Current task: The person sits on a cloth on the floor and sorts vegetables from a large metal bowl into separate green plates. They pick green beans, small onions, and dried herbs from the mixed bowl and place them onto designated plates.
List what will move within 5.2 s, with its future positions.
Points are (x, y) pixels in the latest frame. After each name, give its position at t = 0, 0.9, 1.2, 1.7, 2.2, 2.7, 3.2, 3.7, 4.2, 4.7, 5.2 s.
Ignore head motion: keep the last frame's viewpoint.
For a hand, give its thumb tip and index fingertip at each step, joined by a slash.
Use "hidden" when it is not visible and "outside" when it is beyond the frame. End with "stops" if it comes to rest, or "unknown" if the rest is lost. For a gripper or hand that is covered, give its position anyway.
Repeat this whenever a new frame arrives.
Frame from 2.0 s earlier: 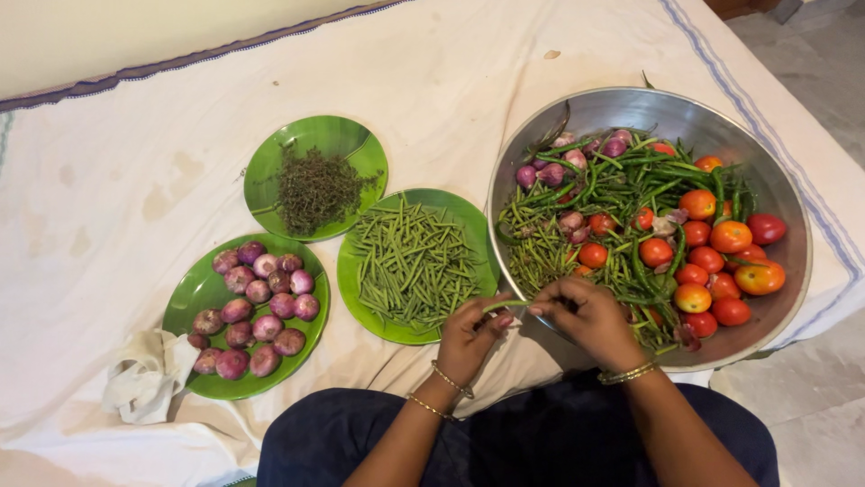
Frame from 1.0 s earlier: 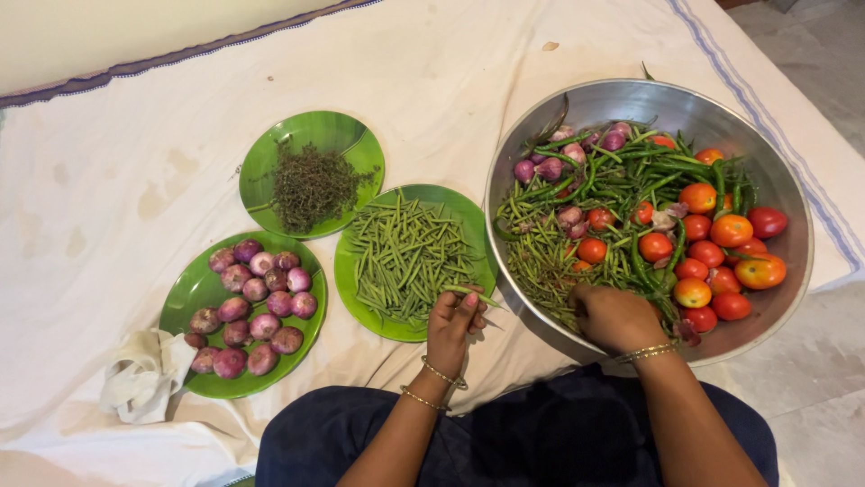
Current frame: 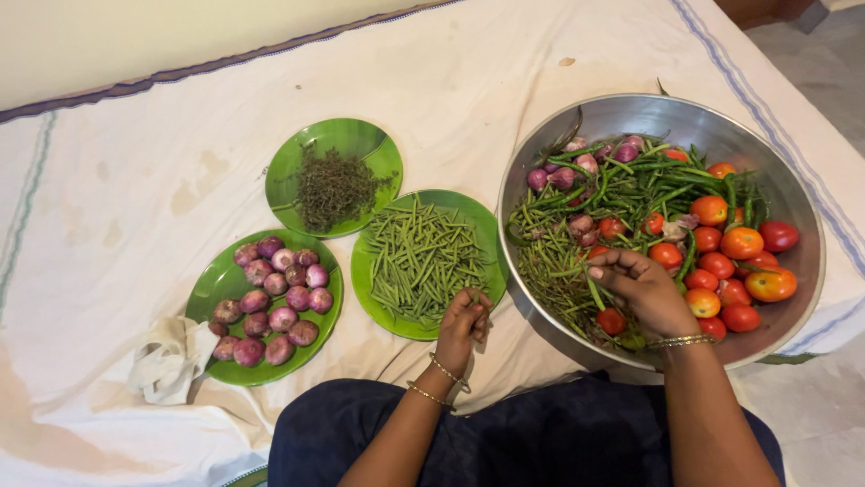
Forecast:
left hand: (481, 305)/(488, 305) (610, 279)/(588, 254) (595, 262)/(588, 260) (505, 318)/(511, 317) (415, 353)/(446, 343) (395, 353)/(411, 354) (423, 312)/(434, 319) (440, 314)/(451, 317) (365, 240)/(370, 247) (403, 253)/(377, 230) (392, 256)/(374, 239)
right hand: (595, 272)/(593, 266) (623, 261)/(616, 258) (612, 267)/(610, 263) (516, 350)/(520, 340) (430, 447)/(434, 436) (403, 403)/(405, 389) (465, 317)/(459, 305) (457, 335)/(448, 320) (459, 324)/(455, 311) (431, 287)/(425, 272) (335, 163)/(329, 134)

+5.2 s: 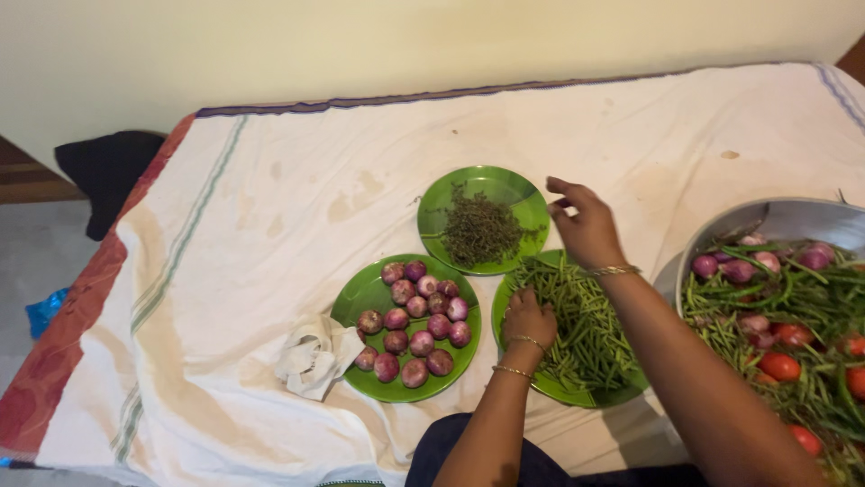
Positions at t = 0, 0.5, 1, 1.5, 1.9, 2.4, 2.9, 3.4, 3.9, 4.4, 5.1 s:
small green bean: hidden hidden hidden hidden hidden hidden (733, 301) (656, 342) hidden hidden hidden
left hand: (549, 305)/(528, 285) (578, 321)/(552, 297) (591, 330)/(586, 298) (692, 408)/(715, 382) (667, 381)/(682, 355) (661, 370)/(674, 348) (642, 355)/(644, 334) (646, 363)/(647, 344) (596, 329)/(597, 320) (582, 322)/(576, 302) (616, 336)/(618, 317)
right hand: (550, 211)/(549, 184) (804, 322)/(801, 306) (765, 337)/(766, 330) (738, 339)/(751, 343) (716, 348)/(749, 353) (728, 335)/(739, 337) (733, 315)/(734, 315) (666, 335)/(662, 328) (732, 311)/(726, 307) (718, 325)/(716, 317) (682, 364)/(686, 346)

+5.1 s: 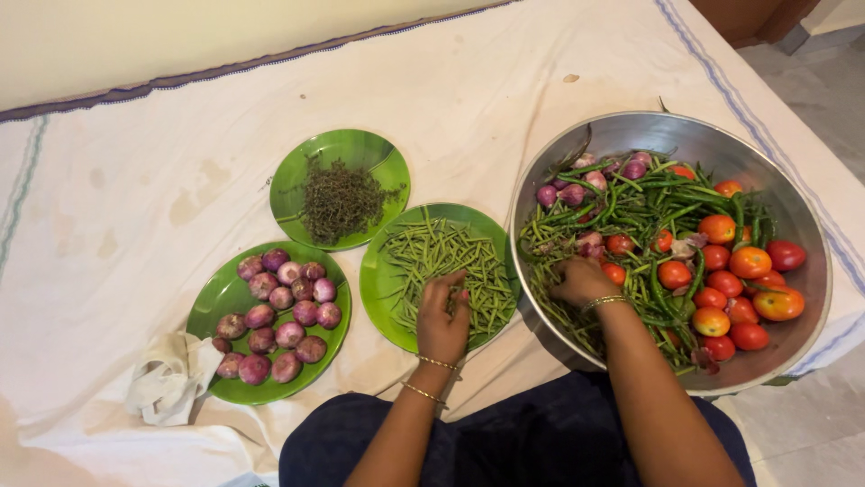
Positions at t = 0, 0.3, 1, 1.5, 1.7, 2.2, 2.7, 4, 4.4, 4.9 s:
handful of green beans: hidden hidden (577, 245) (573, 249) (574, 245) (522, 286) (498, 291) (495, 299) (475, 304) (481, 311)
left hand: (464, 293)/(463, 274) (469, 294)/(470, 278) (474, 299)/(477, 283) (477, 302)/(481, 284) (477, 301)/(482, 284) (515, 323)/(502, 290) (495, 304)/(501, 311) (476, 278)/(508, 271) (462, 283)/(481, 275) (462, 282)/(485, 275)
right hand: (551, 294)/(555, 275) (555, 304)/(552, 273) (571, 255)/(577, 257) (578, 249)/(571, 246) (581, 246)/(574, 244) (534, 275)/(524, 275) (500, 293)/(490, 287) (492, 306)/(490, 305) (486, 309)/(480, 267) (592, 247)/(587, 239)

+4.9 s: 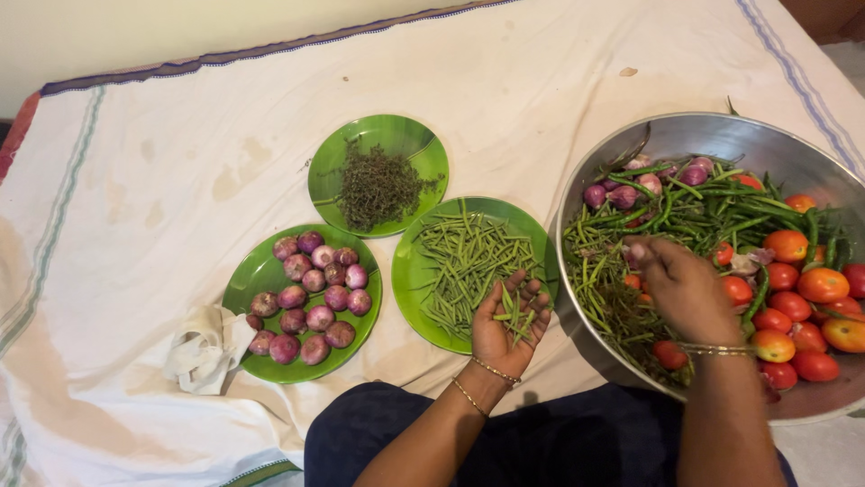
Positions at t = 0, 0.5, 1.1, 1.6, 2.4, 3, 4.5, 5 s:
handful of green beans: (515, 313) (506, 307) (499, 306) (470, 282) (402, 196) (402, 196) hidden hidden
left hand: (496, 281)/(521, 275) (488, 279)/(512, 271) (480, 280)/(502, 274) (455, 257)/(469, 269) (359, 217)/(362, 215) (415, 204)/(392, 188) (408, 228)/(411, 227) (379, 245)/(387, 235)
right hand: (639, 255)/(634, 246) (525, 331)/(520, 313) (610, 270)/(611, 257) (615, 259)/(616, 247) (606, 262)/(607, 255) (596, 261)/(597, 253) (597, 243)/(601, 233) (424, 251)/(420, 236)

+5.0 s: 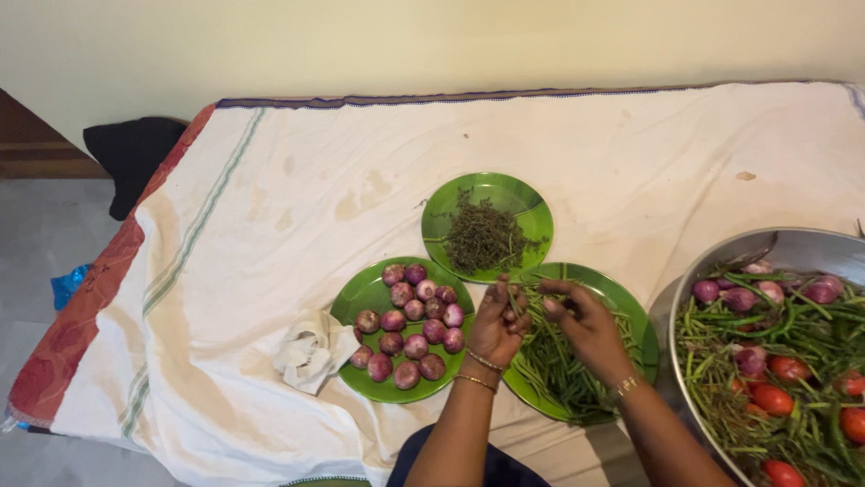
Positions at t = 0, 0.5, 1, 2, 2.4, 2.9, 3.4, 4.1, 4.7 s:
left hand: (497, 289)/(505, 282) (483, 266)/(484, 271) (536, 311)/(528, 306) (542, 329)/(538, 312) (545, 322)/(537, 306) (497, 276)/(493, 264) (494, 280)/(494, 271) (486, 269)/(492, 269) (489, 272)/(490, 272)
right hand: (545, 306)/(541, 290) (527, 287)/(525, 278) (529, 253)/(530, 255) (508, 253)/(509, 248) (522, 229)/(525, 225) (524, 240)/(523, 233) (510, 251)/(510, 258) (494, 269)/(497, 279) (497, 260)/(498, 266)

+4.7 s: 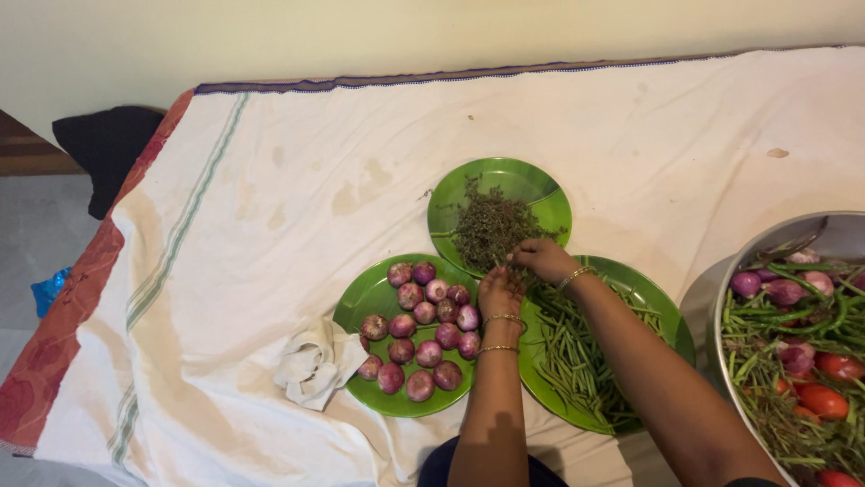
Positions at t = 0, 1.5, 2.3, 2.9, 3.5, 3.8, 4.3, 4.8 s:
thin green bean: hidden (473, 239) (574, 287) hidden hidden hidden hidden hidden
dried herb sprigs: hidden hidden hidden hidden hidden hidden (807, 411) outside
left hand: (501, 269)/(501, 269) (466, 242)/(458, 235) (567, 300)/(566, 283) (648, 442)/(656, 409) (617, 424)/(618, 383) (626, 444)/(626, 405) (632, 442)/(642, 416) (660, 441)/(674, 418)
right hand: (511, 258)/(511, 263) (533, 234)/(543, 224) (713, 485)/outside (735, 431)/(737, 411) outside/(843, 469) outside/(861, 467) (838, 416)/(830, 400) outside

